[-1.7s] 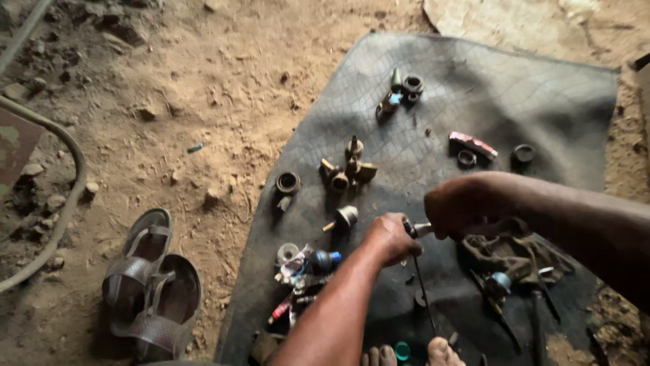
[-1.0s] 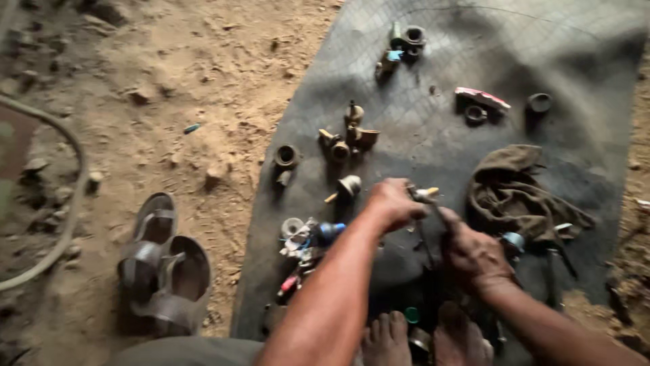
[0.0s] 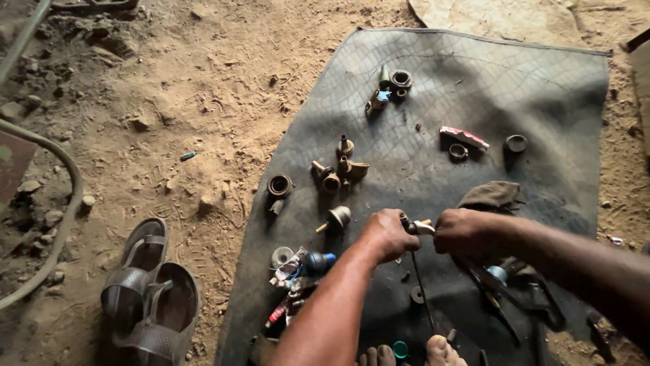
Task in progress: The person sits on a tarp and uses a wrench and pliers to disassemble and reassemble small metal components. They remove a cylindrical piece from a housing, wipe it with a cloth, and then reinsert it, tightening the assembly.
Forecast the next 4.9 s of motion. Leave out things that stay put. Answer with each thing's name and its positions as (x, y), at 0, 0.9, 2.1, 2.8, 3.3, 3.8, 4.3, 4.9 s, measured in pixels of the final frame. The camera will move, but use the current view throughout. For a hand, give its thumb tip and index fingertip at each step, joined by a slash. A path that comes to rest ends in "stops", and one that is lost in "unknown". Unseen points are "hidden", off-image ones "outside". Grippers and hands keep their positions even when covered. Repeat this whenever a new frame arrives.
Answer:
long dark ring wrench: (487, 269) (475, 277) (465, 281) (495, 236) (453, 277) (484, 264) (454, 288) (481, 281)
right hand: (437, 250)/(450, 248) (449, 246)/(453, 232) (447, 262)/(449, 240) (457, 238)/(471, 240) (445, 257)/(444, 231) (442, 246)/(445, 240) (433, 262)/(437, 239) (457, 265)/(453, 227)

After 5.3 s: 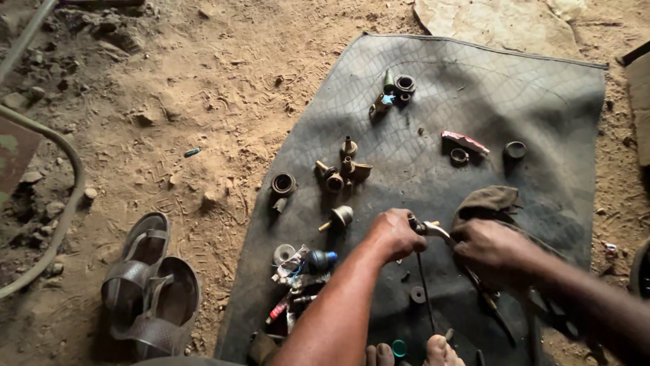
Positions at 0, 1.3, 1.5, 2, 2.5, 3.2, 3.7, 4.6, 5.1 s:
metal housing with domed brass cap: (414, 224) (421, 224) (418, 224) (418, 225) (417, 226) (401, 227) (382, 228) stops
small cylindrical brass fitting: (432, 225) (438, 227) (429, 230) (437, 229) (431, 230) (451, 237) (450, 238) (472, 241) (458, 248)
long dark ring wrench: (493, 272) (474, 316) stops
left hand: (422, 246)/(412, 236) (430, 249)/(421, 235) (427, 249)/(417, 235) (427, 251)/(416, 235) (427, 251)/(417, 236) (413, 247)/(400, 230) (442, 230)/(440, 226) (393, 211)/(392, 225) (372, 221)/(380, 222)
right hand: (455, 248)/(452, 240) (460, 240)/(472, 242) (439, 216)/(438, 241) (443, 215)/(441, 235) (434, 219)/(440, 238) (467, 237)/(456, 238) (466, 242)/(458, 236) (477, 234)/(467, 237) (464, 248)/(451, 240)

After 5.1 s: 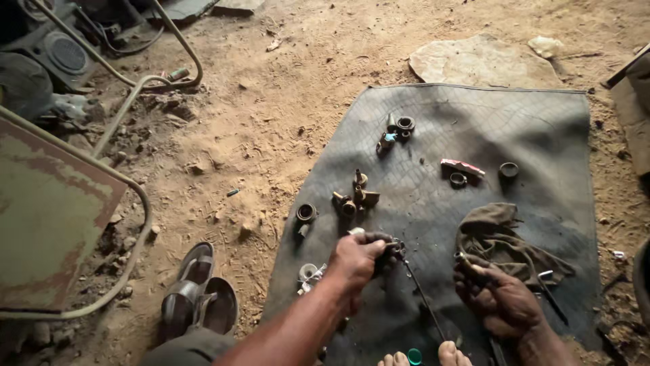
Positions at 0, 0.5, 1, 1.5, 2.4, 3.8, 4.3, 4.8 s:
small cylindrical brass fitting: (469, 264) (447, 268) (438, 268) (434, 270) (418, 270) (380, 195) stops
left hand: (384, 242)/(391, 242) (388, 246)/(396, 256) (394, 252)/(400, 257) (398, 256)/(406, 258) (411, 260)/(410, 262) (404, 291)/(407, 294) (404, 284)/(396, 277) (408, 289)/(396, 287)
right hand: (476, 265)/(464, 258) (463, 268)/(451, 274) (456, 274)/(442, 271) (452, 277)/(438, 275) (426, 281)/(424, 271) (398, 294)/(397, 288) (635, 289)/outside (399, 266)/(421, 253)

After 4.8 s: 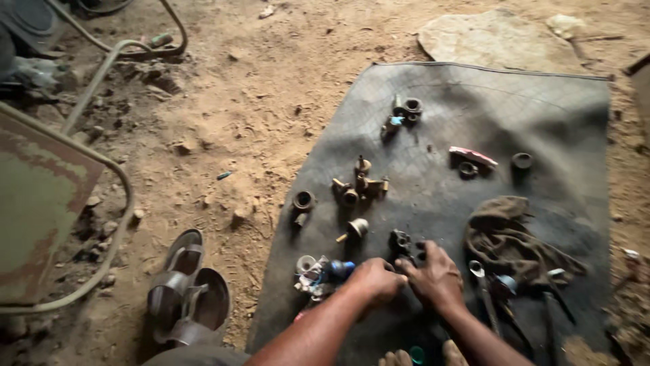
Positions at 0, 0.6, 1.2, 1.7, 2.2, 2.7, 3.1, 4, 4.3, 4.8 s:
metal housing with domed brass cap: (400, 242) (394, 239) (392, 258) (404, 267) (407, 260) (410, 259) (398, 261) (385, 254) (376, 250) (369, 239)
thin long screwdriver: (424, 292) (423, 271) (417, 289) (412, 302) (412, 302) (412, 302) (415, 305) (419, 310) (426, 292) (412, 284)
left hand: (408, 280)/(394, 278) (382, 215)/(394, 234) (377, 225)/(392, 257) (397, 243)/(403, 273) (404, 245)/(404, 266) (417, 265)/(412, 254) (394, 238)/(405, 254) (396, 263)/(393, 251) (386, 246)/(386, 245) (383, 239)/(380, 236)
right hand: (399, 257)/(422, 244) (408, 251)/(410, 261) (420, 273)/(419, 254) (423, 269)/(414, 271) (420, 270)/(414, 267) (420, 276)/(411, 271) (415, 273)/(402, 271) (440, 320)/(450, 309) (434, 314)/(439, 305) (433, 311)/(429, 296)

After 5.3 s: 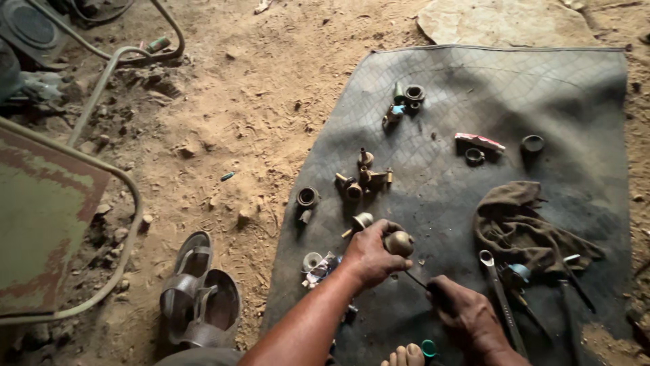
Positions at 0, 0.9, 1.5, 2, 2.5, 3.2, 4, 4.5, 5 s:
metal housing with domed brass cap: (398, 245) (386, 246) (404, 241) (407, 243) (411, 243) (402, 247) (443, 257) (408, 242) (445, 247)
thin long screwdriver: (424, 286) (420, 305) (420, 305) (420, 305) (420, 305) (420, 305) (442, 306) (423, 304) (440, 311)
silver offset ring wrench: hidden outside (532, 336) (480, 283) (490, 251) (458, 295) (467, 208) (452, 279) (464, 193)
left hand: (410, 264)/(398, 234) (403, 263)/(378, 244) (421, 259)/(391, 240) (422, 259)/(395, 242) (426, 260)/(399, 243) (398, 265)/(390, 250) (433, 265)/(434, 255) (409, 257)/(398, 242) (446, 253)/(433, 247)
right hand: (431, 296)/(436, 290) (538, 266)/(544, 261) (453, 304)/(459, 311) (440, 262)/(447, 264) (444, 252)/(453, 260) (458, 291)/(447, 261) (462, 203)/(454, 195) (467, 303)/(473, 280) (462, 200)/(461, 200)

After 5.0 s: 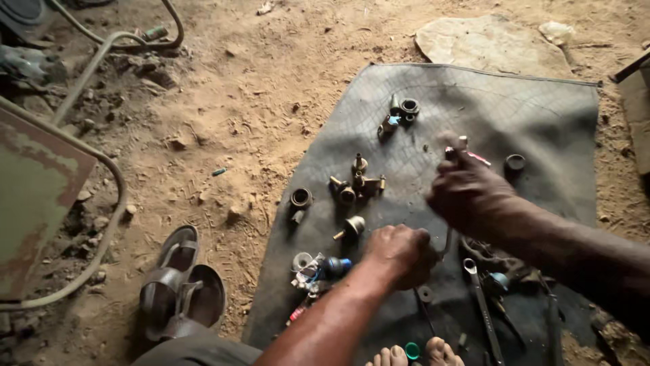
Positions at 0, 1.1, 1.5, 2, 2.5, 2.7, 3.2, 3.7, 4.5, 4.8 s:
metal housing with domed brass cap: (431, 254) (419, 245) (420, 243) (425, 244) (430, 244) stops
silver offset ring wrench: (453, 203) (469, 299) (453, 306) stops
left hand: (432, 259)/(419, 254) (426, 271)/(412, 237) (425, 269)/(411, 235) (432, 268)/(424, 238) (436, 262)/(436, 239) (437, 262)/(437, 239) (436, 260)/(437, 236) stops
right hand: (449, 210)/(448, 210) (463, 259)/(470, 263) (443, 238)/(441, 251) (450, 239)/(444, 243) (453, 236)/(449, 250) (459, 242)/(454, 242) (460, 243)/(454, 242) (461, 240)/(457, 242) (459, 237)/(452, 242) (461, 240)/(454, 236)

